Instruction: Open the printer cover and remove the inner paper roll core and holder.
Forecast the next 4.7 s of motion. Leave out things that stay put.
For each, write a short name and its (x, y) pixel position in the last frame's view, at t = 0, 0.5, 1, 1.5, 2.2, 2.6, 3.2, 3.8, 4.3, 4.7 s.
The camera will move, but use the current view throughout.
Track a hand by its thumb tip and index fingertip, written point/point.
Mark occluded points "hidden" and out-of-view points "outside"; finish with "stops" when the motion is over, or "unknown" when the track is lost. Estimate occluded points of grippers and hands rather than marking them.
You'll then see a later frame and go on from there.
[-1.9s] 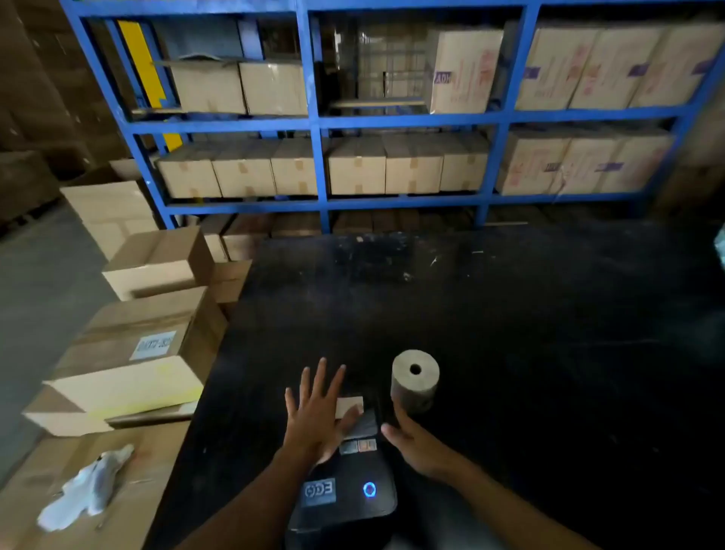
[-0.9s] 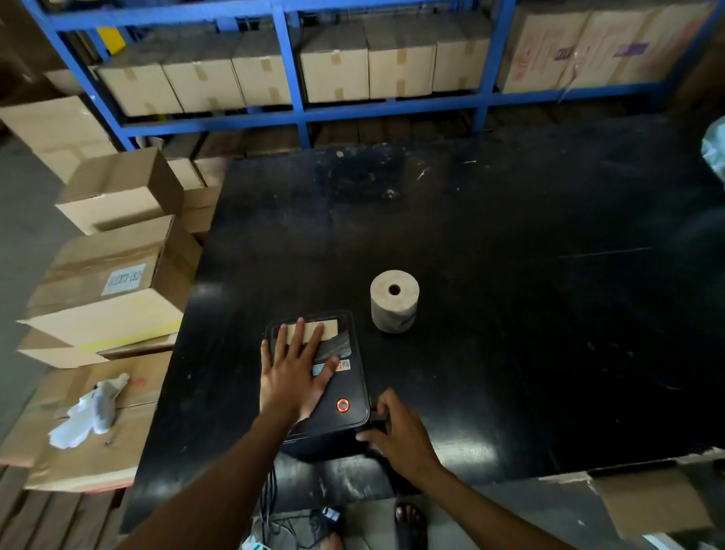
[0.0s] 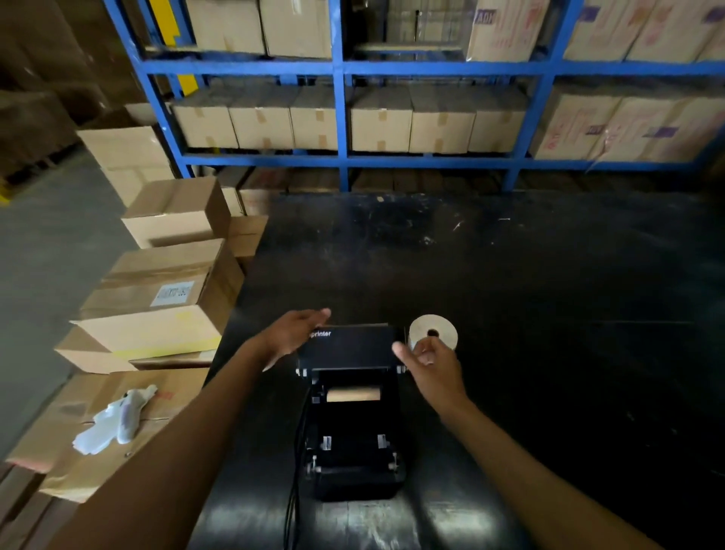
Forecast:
brown cardboard core: (353, 395) (353, 395) (350, 390) (367, 368) (507, 365) (519, 398) (516, 403) (510, 401) (510, 400) (495, 389)
black plastic spindle: hidden hidden hidden hidden (478, 367) (498, 407) hidden hidden hidden (505, 427)
flat black roll guide plate: hidden hidden (330, 391) (340, 369) (450, 359) (455, 410) hidden hidden hidden hidden
flat black roll guide plate: hidden hidden (384, 390) (400, 367) (531, 357) (542, 385) (525, 382) (520, 392) (518, 374) (520, 379)
left hand: (330, 312)/(335, 324) (304, 329)/(322, 323) (320, 397)/(325, 378) (335, 369)/(348, 358) (465, 363)/(468, 366) (484, 412)/(462, 399) (509, 404)/(505, 395) (522, 415)/(512, 402) (516, 417)/(508, 390) (508, 396)/(492, 381)
right hand: (395, 345)/(412, 358) (399, 340)/(401, 327) (377, 394)/(383, 382) (396, 363)/(400, 348) (529, 365)/(531, 353) (540, 388)/(538, 378) (531, 389)/(525, 377) (516, 391)/(515, 382) (521, 384)/(520, 371) (523, 386)/(517, 377)

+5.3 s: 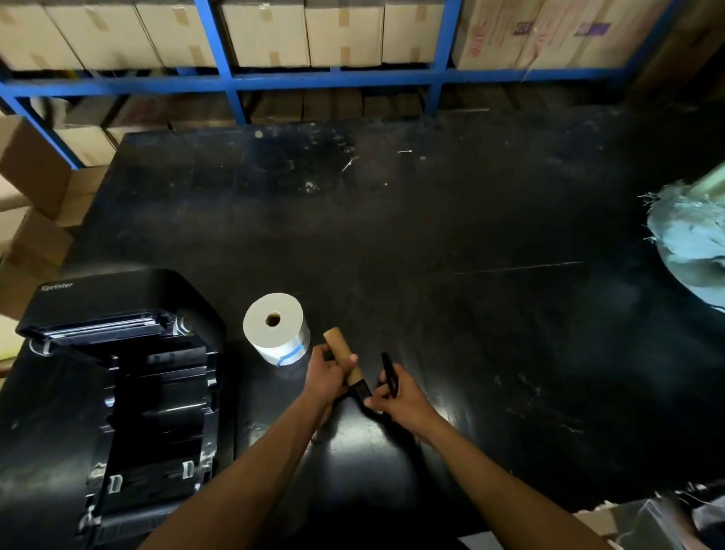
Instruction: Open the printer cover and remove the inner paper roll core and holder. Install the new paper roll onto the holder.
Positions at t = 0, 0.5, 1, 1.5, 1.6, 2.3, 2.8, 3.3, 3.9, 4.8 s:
white paper roll: (276, 329) (276, 329) (276, 329) (276, 329) (276, 329) (283, 322) (278, 337) (257, 380) (208, 429) (188, 463)
brown cardboard core: (342, 355) (335, 361) (348, 391) (348, 396) stops
black plastic spindle: (361, 391) (382, 383) (369, 407) stops
flat black roll guide plate: (390, 374) (419, 381) (403, 372) (394, 372) (380, 371) (408, 387) stops
blue tape strip: (291, 355) (291, 355) (291, 355) (291, 355) (292, 355) (295, 355) (297, 355) (273, 369) (273, 389) (276, 477)
left hand: (355, 355)/(338, 349) (351, 362)/(329, 359) (364, 394)/(333, 375) (344, 368)/(332, 369) (335, 348)/(323, 350) (306, 328)/(281, 292) (287, 323)/(252, 304) (244, 357)/(243, 360) (172, 417)/(181, 404) (147, 452)/(164, 438)
right hand: (370, 405)/(381, 385) (408, 416)/(416, 396) (406, 388)/(408, 374) (388, 383)/(390, 353) (371, 375)/(369, 349) (302, 360)/(303, 341) (289, 377)/(299, 341) (275, 385)/(277, 380) (272, 410)/(265, 403) (276, 514)/(273, 492)

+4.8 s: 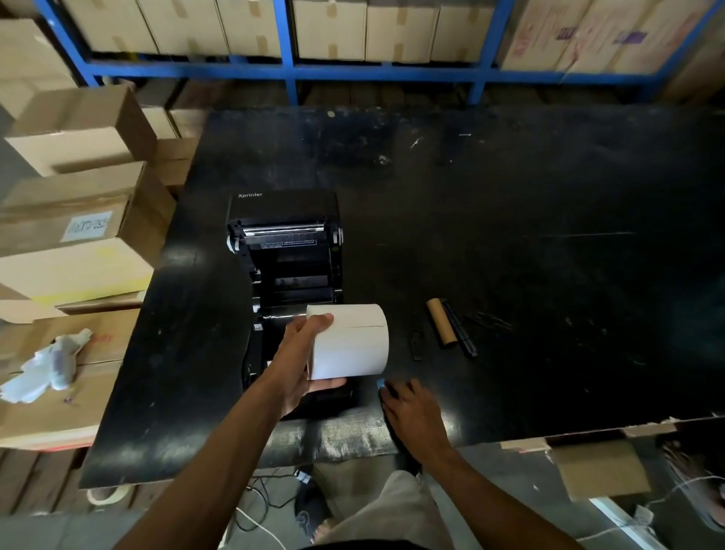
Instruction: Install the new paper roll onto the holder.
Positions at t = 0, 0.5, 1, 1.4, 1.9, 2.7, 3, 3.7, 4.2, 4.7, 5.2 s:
white paper roll: (348, 341) (355, 345) (387, 318) (398, 294) (401, 266) (397, 244) (411, 239) (420, 249) (422, 241) (419, 240) (420, 233)
black plastic spindle: (459, 328) (459, 328) (454, 319) (451, 320) (471, 294) (475, 228) (462, 232) (463, 246) (464, 237) (457, 233) (457, 226)
flat black roll guide plate: (489, 322) (489, 322) (489, 322) (489, 322) (489, 322) (489, 322) (489, 322) (492, 321) (490, 236) (473, 220) (470, 213)
left hand: (330, 321)/(325, 323) (337, 324)/(329, 324) (375, 299)/(365, 313) (387, 279)/(384, 288) (389, 253)/(388, 256) (385, 236)/(383, 236) (411, 230)/(390, 232) (419, 238)/(397, 240) (423, 229)/(398, 235) (409, 229)/(397, 233) (401, 227)/(401, 229)
right hand: (390, 411)/(385, 394) (390, 419)/(387, 403) (461, 334)/(460, 318) (459, 332)/(457, 306) (467, 310)/(475, 273) (473, 227)/(510, 206) (458, 228)/(461, 216) (492, 325)/(496, 308) (486, 251)/(486, 230) (477, 233)/(475, 209) (469, 227)/(473, 201)

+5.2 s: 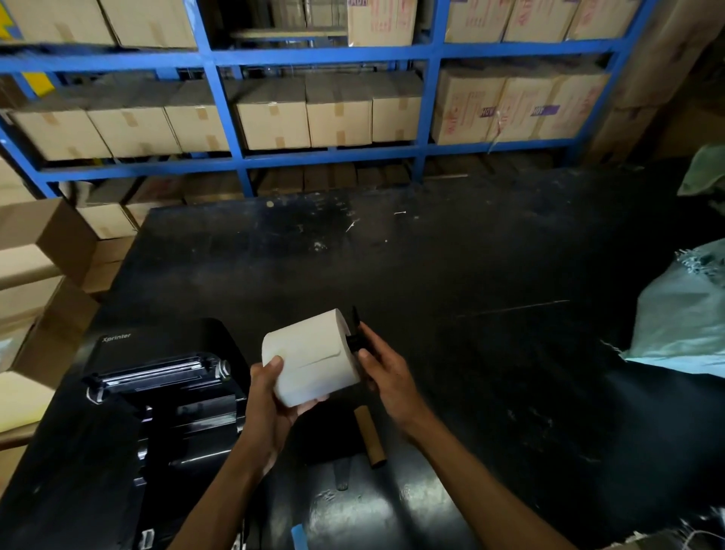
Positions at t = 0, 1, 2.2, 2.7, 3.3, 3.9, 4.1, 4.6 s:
white paper roll: (310, 357) (310, 359) (327, 355) (346, 351) (391, 365) (398, 383) (398, 382) (381, 376)
black plastic spindle: (355, 341) (353, 343) hidden (297, 348) (362, 354) (367, 375) (366, 376) (349, 369)
flat black roll guide plate: (341, 473) (341, 473) (341, 473) (341, 473) (340, 455) (338, 439) (322, 406) (341, 374)
left hand: (282, 358)/(288, 356) (281, 361)/(280, 357) (303, 356)/(297, 354) (331, 360)/(308, 330) (348, 343)/(354, 333) (339, 452)/(330, 436) (327, 416)/(317, 405) (332, 376)/(342, 356)
right hand: (357, 350)/(358, 321) (360, 347)/(347, 338) (368, 321)/(358, 312) (389, 324)/(356, 330) (432, 348)/(406, 351) (434, 363)/(411, 370) (430, 360)/(409, 370) (413, 356)/(394, 365)

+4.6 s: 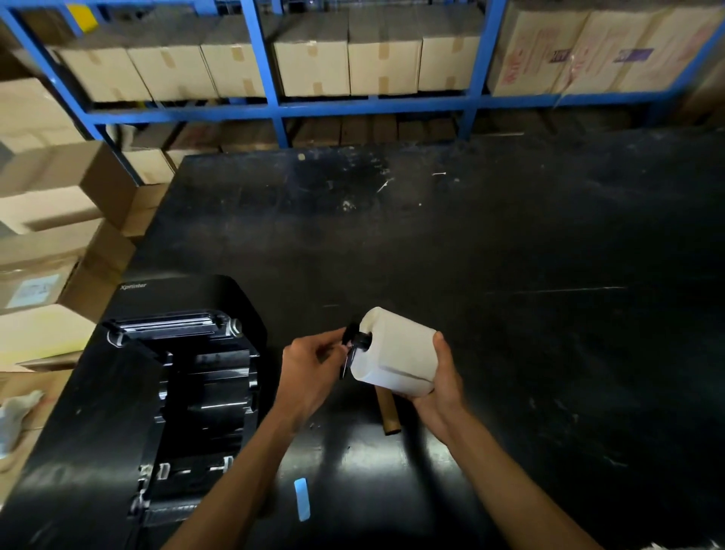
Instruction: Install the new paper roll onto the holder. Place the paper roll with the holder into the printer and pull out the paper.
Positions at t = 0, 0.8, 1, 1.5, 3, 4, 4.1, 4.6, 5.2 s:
white paper roll: (394, 352) (361, 361) (350, 364) (356, 356) (179, 408) (159, 413) (162, 412) (187, 406) (191, 411)
black plastic spindle: (361, 340) (322, 357) (311, 362) (313, 357) hidden hidden hidden hidden hidden
flat black roll guide plate: (349, 348) (308, 360) (296, 362) (297, 361) hidden hidden hidden hidden hidden
left hand: (341, 347)/(354, 328) (302, 357)/(309, 335) (290, 359)/(299, 337) (295, 359)/(301, 336) (139, 414)/(169, 392) (123, 427)/(140, 401) (125, 426)/(139, 399) (156, 422)/(148, 393) (162, 427)/(157, 410)
right hand: (431, 335)/(409, 341) (399, 339)/(376, 344) (390, 340)/(368, 344) (393, 331)/(371, 333) (180, 399)/(239, 345) (169, 422)/(204, 395) (172, 418)/(207, 395) (198, 424)/(216, 405) (209, 426)/(219, 406)

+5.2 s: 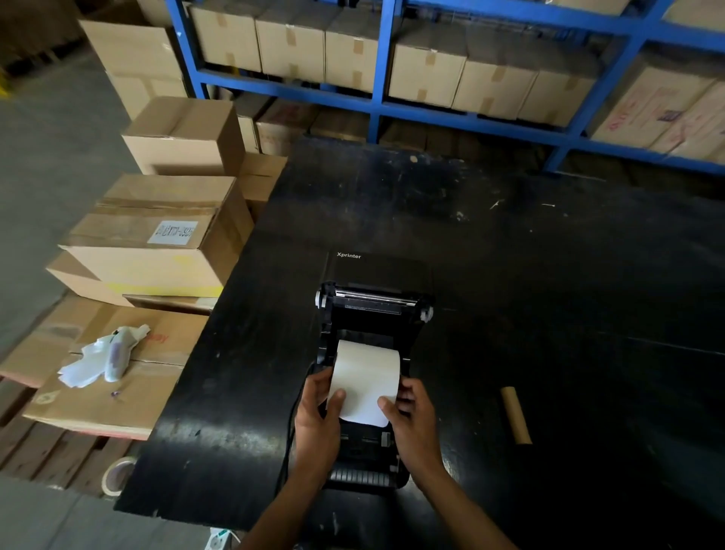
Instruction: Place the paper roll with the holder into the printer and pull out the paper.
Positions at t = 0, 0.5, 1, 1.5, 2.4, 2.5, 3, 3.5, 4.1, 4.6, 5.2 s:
left hand: (341, 391)/(335, 374) (339, 396)/(332, 375) (338, 392)/(333, 373) (335, 396)/(330, 371) (328, 407)/(313, 393) (329, 410)/(313, 394) (323, 407)/(313, 410) (322, 406)/(311, 401) (330, 404)/(312, 390) (334, 415)/(318, 399) (351, 461)/(358, 446)
right hand: (380, 401)/(390, 384) (379, 401)/(388, 384) (378, 398)/(385, 389) (377, 412)/(392, 388) (384, 425)/(396, 418) (384, 422)/(397, 418) (384, 423)/(397, 419) (386, 423)/(401, 420) (387, 426)/(399, 410) (389, 423)/(399, 405) (385, 425)/(399, 401)

